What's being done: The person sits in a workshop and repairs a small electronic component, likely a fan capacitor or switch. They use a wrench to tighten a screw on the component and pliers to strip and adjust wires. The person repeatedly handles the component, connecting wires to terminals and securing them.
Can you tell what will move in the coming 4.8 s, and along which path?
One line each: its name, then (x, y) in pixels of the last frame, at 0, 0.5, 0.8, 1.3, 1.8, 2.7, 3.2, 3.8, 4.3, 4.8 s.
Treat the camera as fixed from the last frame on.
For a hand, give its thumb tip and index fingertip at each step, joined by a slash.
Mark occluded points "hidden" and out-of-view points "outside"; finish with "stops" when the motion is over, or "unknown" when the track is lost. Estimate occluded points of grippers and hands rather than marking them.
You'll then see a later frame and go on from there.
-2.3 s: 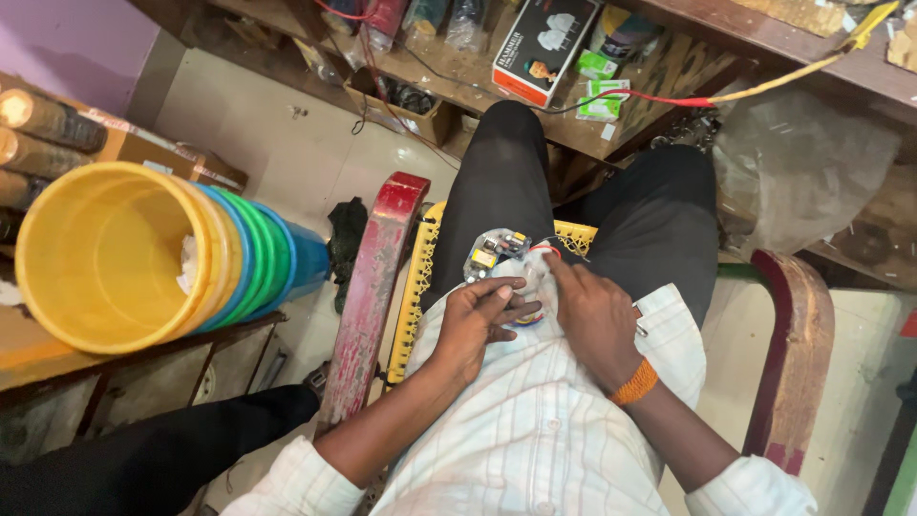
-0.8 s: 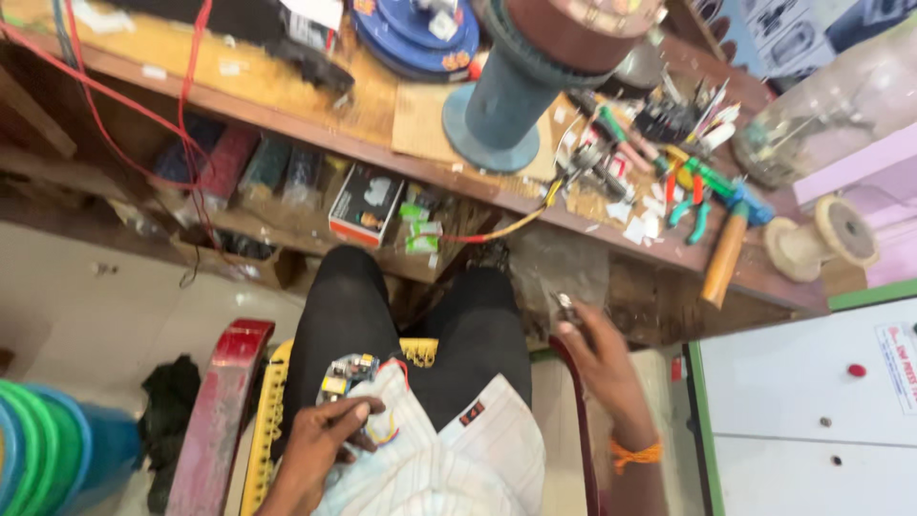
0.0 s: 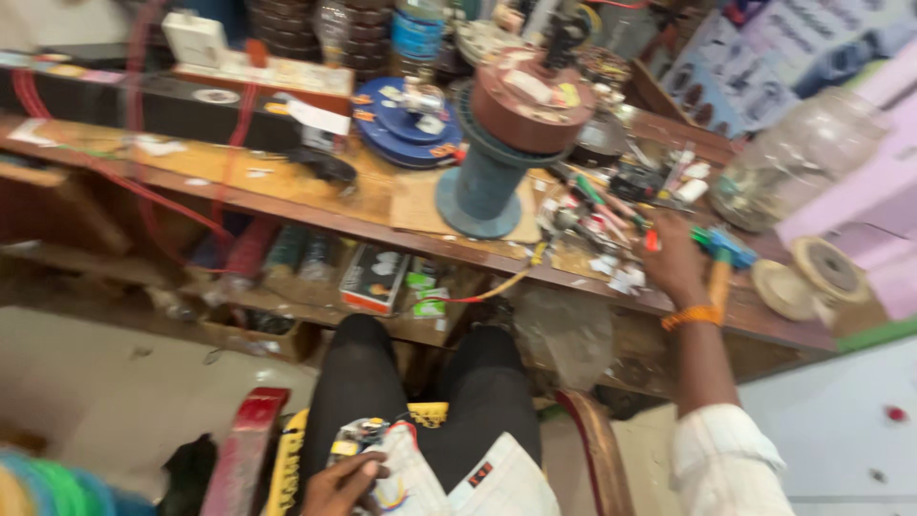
right hand: (631, 240)/(638, 202) (516, 358)/(511, 344) (510, 353)/(503, 340) (503, 347)/(497, 335) (502, 346)/(495, 335) (491, 339)/(484, 328) (486, 335)/(479, 326) (505, 353)/(498, 343) (502, 347)/(496, 336) (569, 316)/(570, 308)

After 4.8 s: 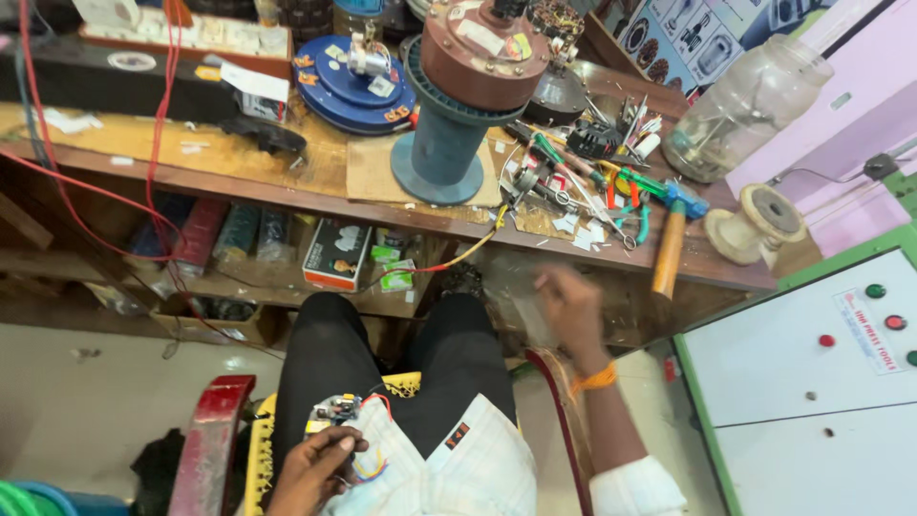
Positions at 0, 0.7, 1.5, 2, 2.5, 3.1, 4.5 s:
small thin silvery tool: hidden (596, 282) (370, 432) (364, 443) (364, 432) (381, 427) (371, 428)
right hand: (538, 275)/(539, 268) (587, 267)/(582, 254) (408, 417)/(379, 404) (402, 444)/(370, 428) (401, 439)/(370, 419) (391, 435)/(385, 418) (395, 431)/(378, 416)

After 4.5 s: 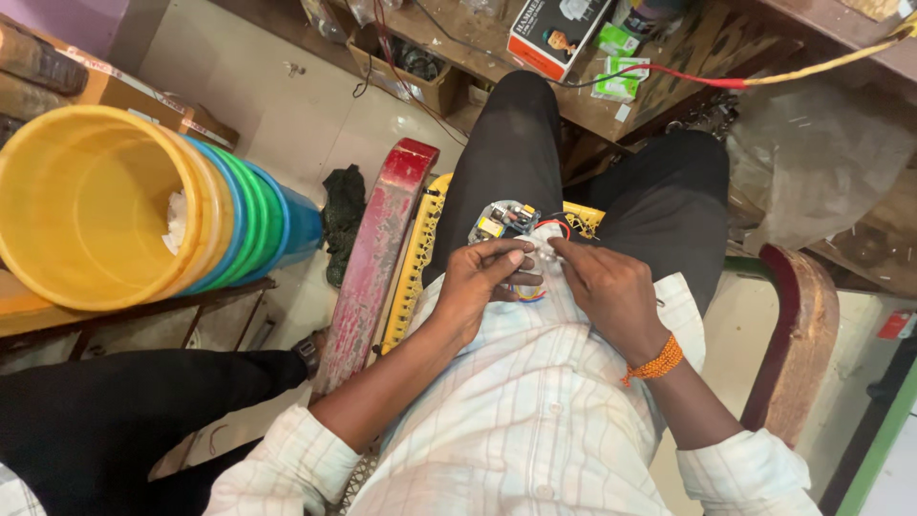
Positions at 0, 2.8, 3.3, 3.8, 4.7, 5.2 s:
round circuit board with coloured wires: (504, 226) hidden (525, 205) (513, 228) stops
dark-handled cutting pliers: hidden outside outside outside (596, 272) (577, 273)
right hand: (568, 263)/(557, 241) outside unknown

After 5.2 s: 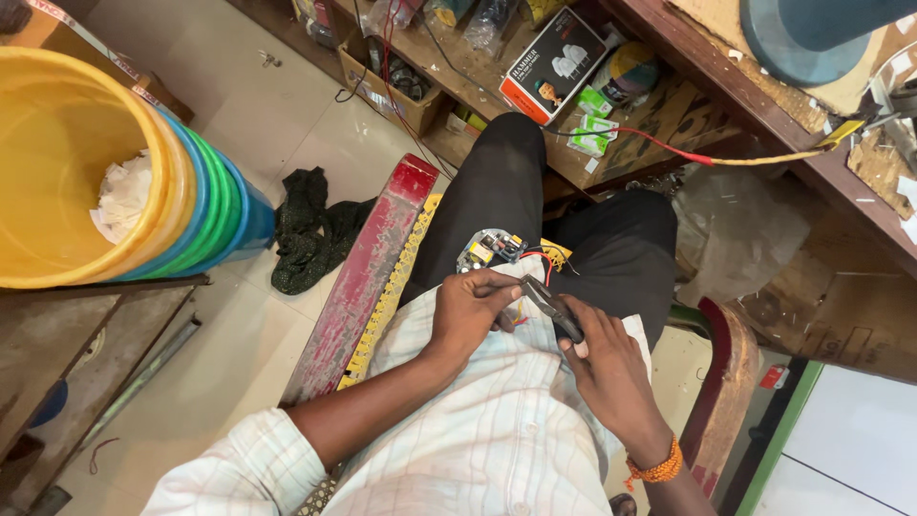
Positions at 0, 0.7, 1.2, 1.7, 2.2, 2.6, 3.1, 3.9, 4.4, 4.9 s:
dark-handled cutting pliers: (553, 308) (565, 305) (565, 303) (566, 299) (578, 305) (567, 305) (568, 308) outside outside hidden
left hand: (518, 292)/(522, 289) (525, 294)/(530, 293) (527, 297)/(530, 297) (522, 293)/(528, 294) (524, 291)/(530, 293) (528, 297)/(531, 300) (527, 300)/(529, 301) (518, 293)/(518, 292) (499, 276)/(498, 270) (495, 272)/(487, 267)
right hand: (562, 345)/(565, 298) (577, 333)/(577, 294) (573, 329)/(578, 298) (594, 326)/(574, 288) (607, 339)/(586, 286) (600, 337)/(579, 285) (580, 328)/(579, 303) (907, 257)/outside outside (622, 300)/(616, 288)

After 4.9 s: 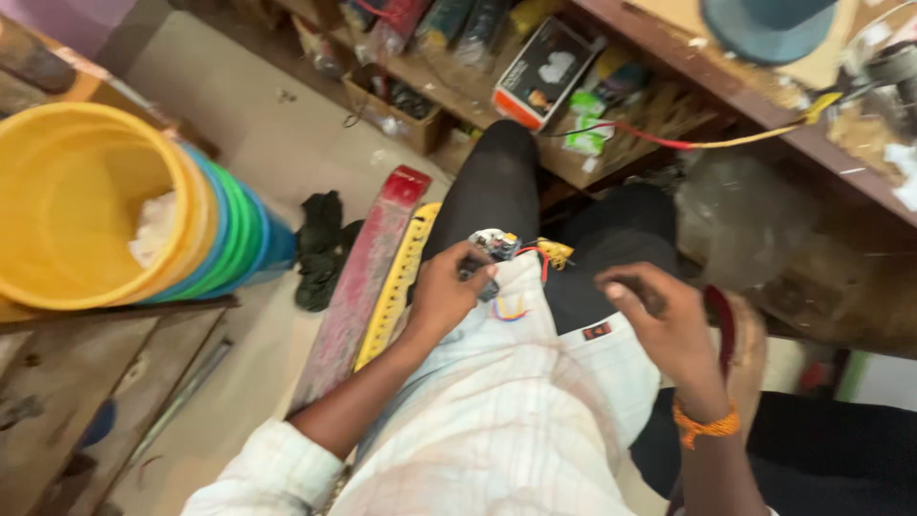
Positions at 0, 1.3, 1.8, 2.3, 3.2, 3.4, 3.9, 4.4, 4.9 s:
round circuit board with coloured wires: (493, 252) (486, 271) (487, 266) (489, 266) (487, 266) (487, 266) (488, 264) (487, 262) (486, 271)
left hand: (492, 270)/(484, 266) (479, 268)/(469, 244) (481, 287)/(485, 268) (480, 290)/(478, 279) (481, 295)/(481, 283) (481, 294)/(480, 285) (479, 294)/(476, 283) (480, 305)/(487, 304) (476, 288)/(459, 234)
right hand: (611, 286)/(606, 276) (506, 295)/(503, 285) (501, 303)/(500, 280) (500, 304)/(494, 294) (501, 303)/(494, 296) (502, 304)/(492, 294) (494, 301)/(493, 288) (499, 311)/(500, 303) (500, 300)/(504, 296)

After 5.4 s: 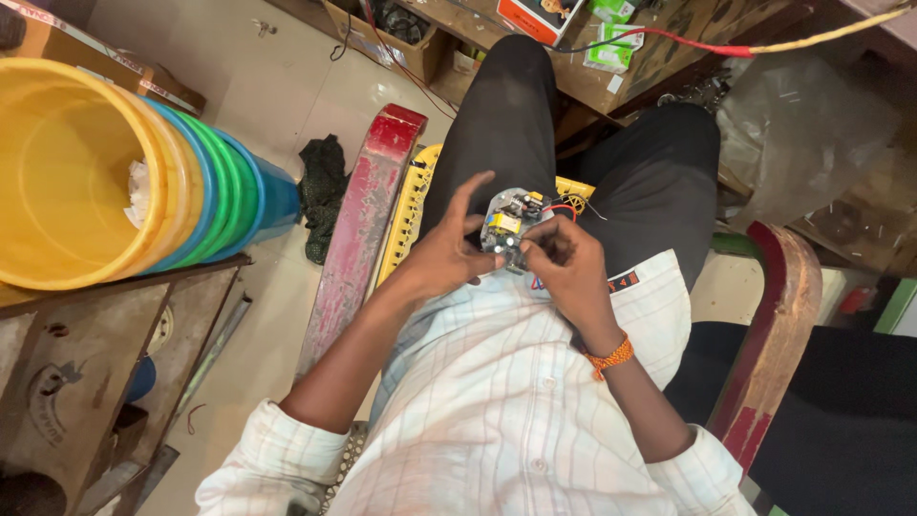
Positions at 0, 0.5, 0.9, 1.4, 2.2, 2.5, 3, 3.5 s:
round circuit board with coloured wires: (513, 224) (533, 201) (555, 209) (552, 220) stops
left hand: (499, 264)/(481, 184) (500, 228)/(506, 180) (520, 246)/(523, 181) (524, 258)/(524, 196) stops
right hand: (524, 246)/(527, 244) (549, 247)/(552, 234) (549, 249)/(560, 246) (547, 258)/(550, 257) (547, 265)/(546, 256) stops

